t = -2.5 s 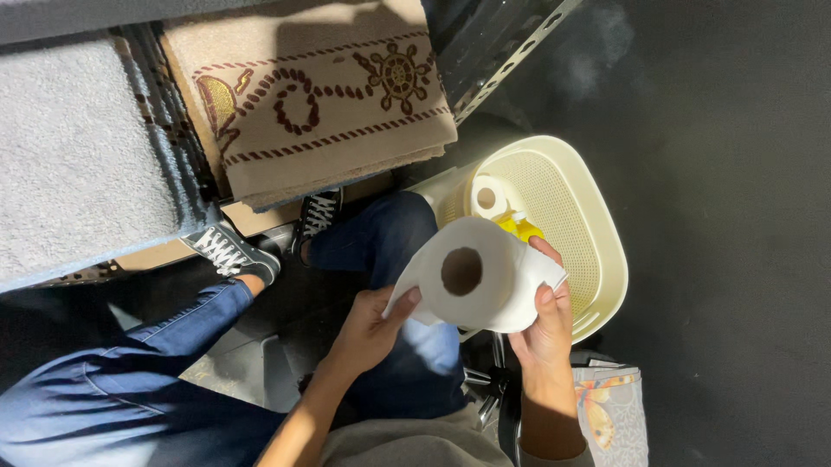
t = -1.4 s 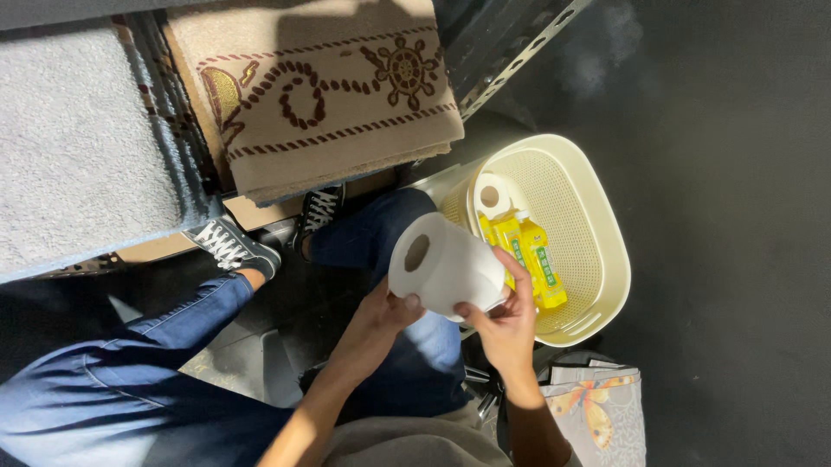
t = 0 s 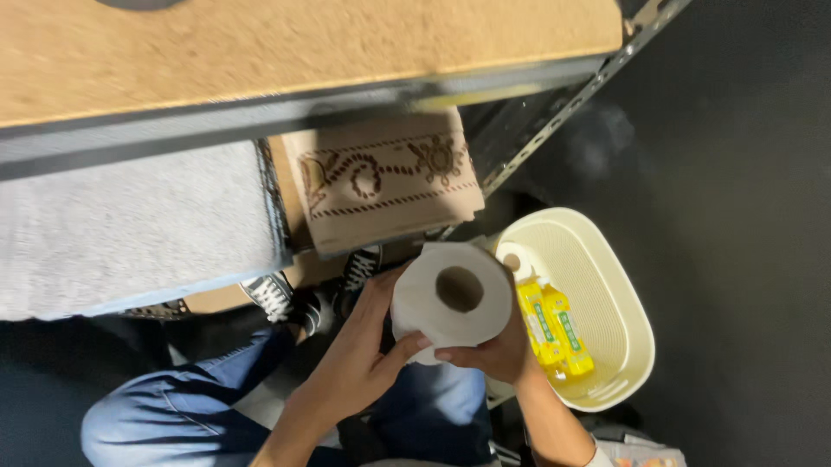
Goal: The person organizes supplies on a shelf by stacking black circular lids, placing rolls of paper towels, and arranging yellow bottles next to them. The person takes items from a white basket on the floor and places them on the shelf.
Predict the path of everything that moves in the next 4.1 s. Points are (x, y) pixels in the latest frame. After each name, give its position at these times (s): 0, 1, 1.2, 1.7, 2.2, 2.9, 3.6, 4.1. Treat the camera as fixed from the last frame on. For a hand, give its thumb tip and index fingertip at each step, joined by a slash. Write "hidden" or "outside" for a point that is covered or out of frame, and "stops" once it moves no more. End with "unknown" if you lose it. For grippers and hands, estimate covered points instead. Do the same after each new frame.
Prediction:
white toilet paper roll: (452, 301) outside outside outside outside stops
left hand: (428, 334)/(418, 265) (326, 32)/outside (324, 31)/outside (333, 25)/outside (335, 125)/(305, 4) outside (535, 302)/(545, 290) (526, 334)/(532, 328)
right hand: (442, 351)/(477, 255) outside outside outside (400, 65)/(410, 32) (418, 77)/(426, 29) (524, 273)/(543, 244) (496, 269)/(516, 265)

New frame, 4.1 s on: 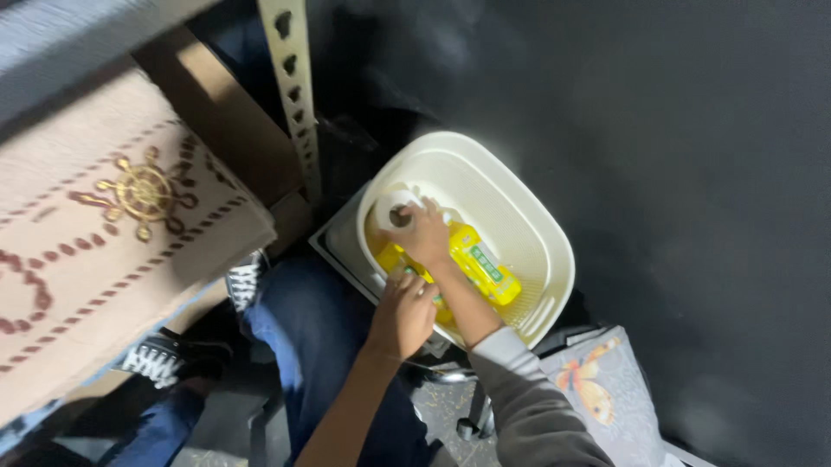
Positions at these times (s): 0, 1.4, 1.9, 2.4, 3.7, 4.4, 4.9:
white toilet paper roll: (399, 214) (225, 432) (170, 465) hidden hidden hidden hidden
left hand: (431, 301)/(434, 293) outside/(206, 368) outside/(70, 423) unknown
right hand: (379, 231)/(401, 214) (262, 458)/(252, 356) outside/(251, 354) unknown

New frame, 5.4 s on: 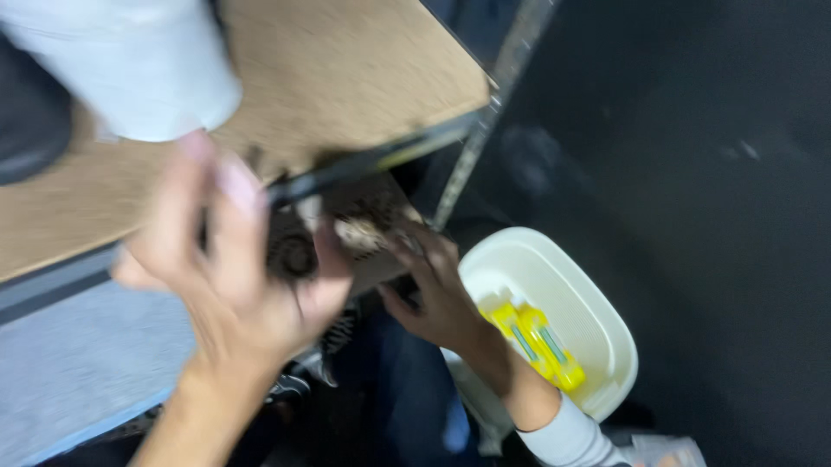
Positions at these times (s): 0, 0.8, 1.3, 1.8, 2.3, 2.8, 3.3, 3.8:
yellow drink bottle: (551, 346) (550, 331) (556, 319) (499, 217) outside outside outside outside
left hand: (325, 224)/(233, 169) (514, 369)/(517, 364) (506, 372)/(515, 370) (437, 300)/(426, 251) (355, 94)/outside (333, 44)/outside outside (284, 5)/outside
right hand: (382, 286)/(388, 240) (531, 332)/(545, 320) (538, 325)/(559, 302) (482, 245)/(518, 190) outside outside outside outside

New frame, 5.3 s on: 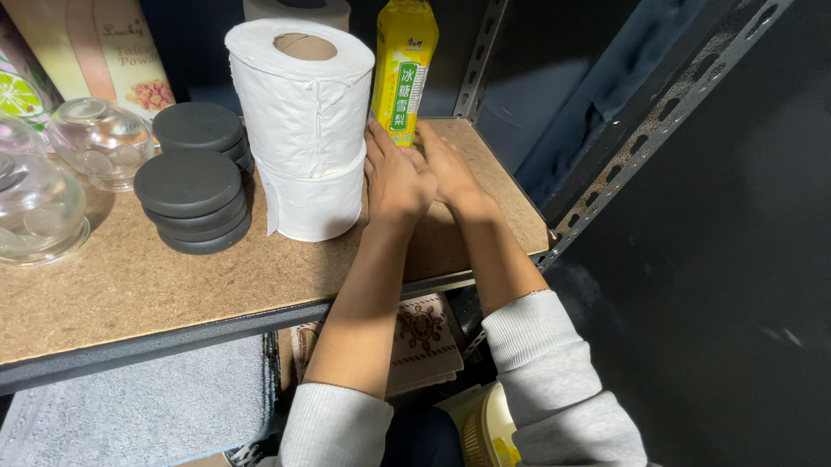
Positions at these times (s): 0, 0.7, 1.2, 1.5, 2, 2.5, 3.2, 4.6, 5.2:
yellow drink bottle: (403, 74) (403, 77) (398, 77) (399, 79) (396, 79) (395, 82) (402, 162) stops
yellow drink bottle: outside outside outside outside outside outside outside (581, 378) (517, 116)
left hand: (410, 159)/(369, 117) (413, 168)/(368, 125) (412, 170)/(364, 130) (404, 160)/(362, 129) (406, 167)/(360, 138) (412, 172)/(360, 142) (529, 454)/(539, 436) (505, 392)/(511, 342) (490, 189)/(463, 130)
right hand: (404, 148)/(403, 122) (400, 159)/(398, 128) (398, 164)/(393, 132) (398, 160)/(396, 132) (392, 161)/(400, 132) (395, 181)/(411, 144) (578, 436)/(580, 427) (577, 402)/(537, 368) (466, 146)/(489, 134)

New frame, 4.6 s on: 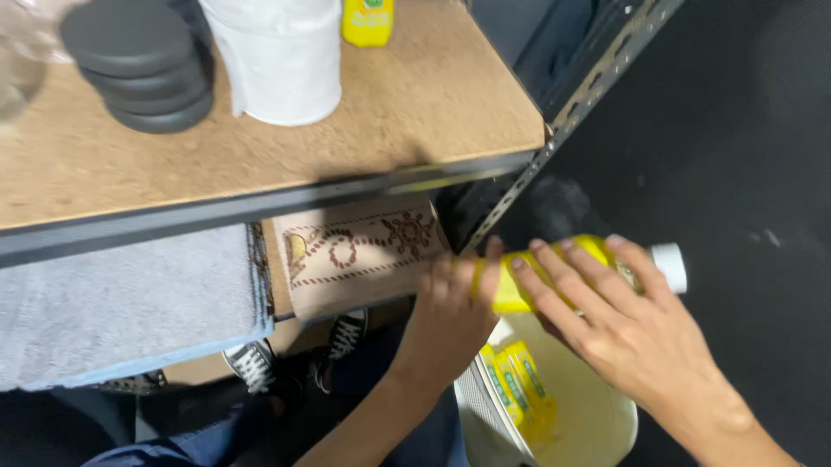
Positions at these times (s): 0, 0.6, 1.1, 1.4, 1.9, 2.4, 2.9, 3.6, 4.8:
yellow drink bottle: (367, 21) (367, 21) (367, 21) outside outside outside outside outside hidden
yellow drink bottle: (565, 274) outside outside outside outside outside outside outside hidden
yellow drink bottle: (499, 383) (499, 383) hidden hidden hidden hidden hidden hidden (527, 361)
left hand: (487, 294)/(495, 243) (478, 72)/outside (383, 33)/outside (401, 39)/outside (363, 32)/outside (375, 39)/outside (368, 45)/outside (379, 54)/(321, 12) (503, 399)/(508, 385)
right hand: (558, 296)/(520, 264) (449, 5)/outside outside outside (384, 13)/outside (380, 18)/outside (381, 22)/outside (377, 48)/outside (499, 395)/(514, 385)

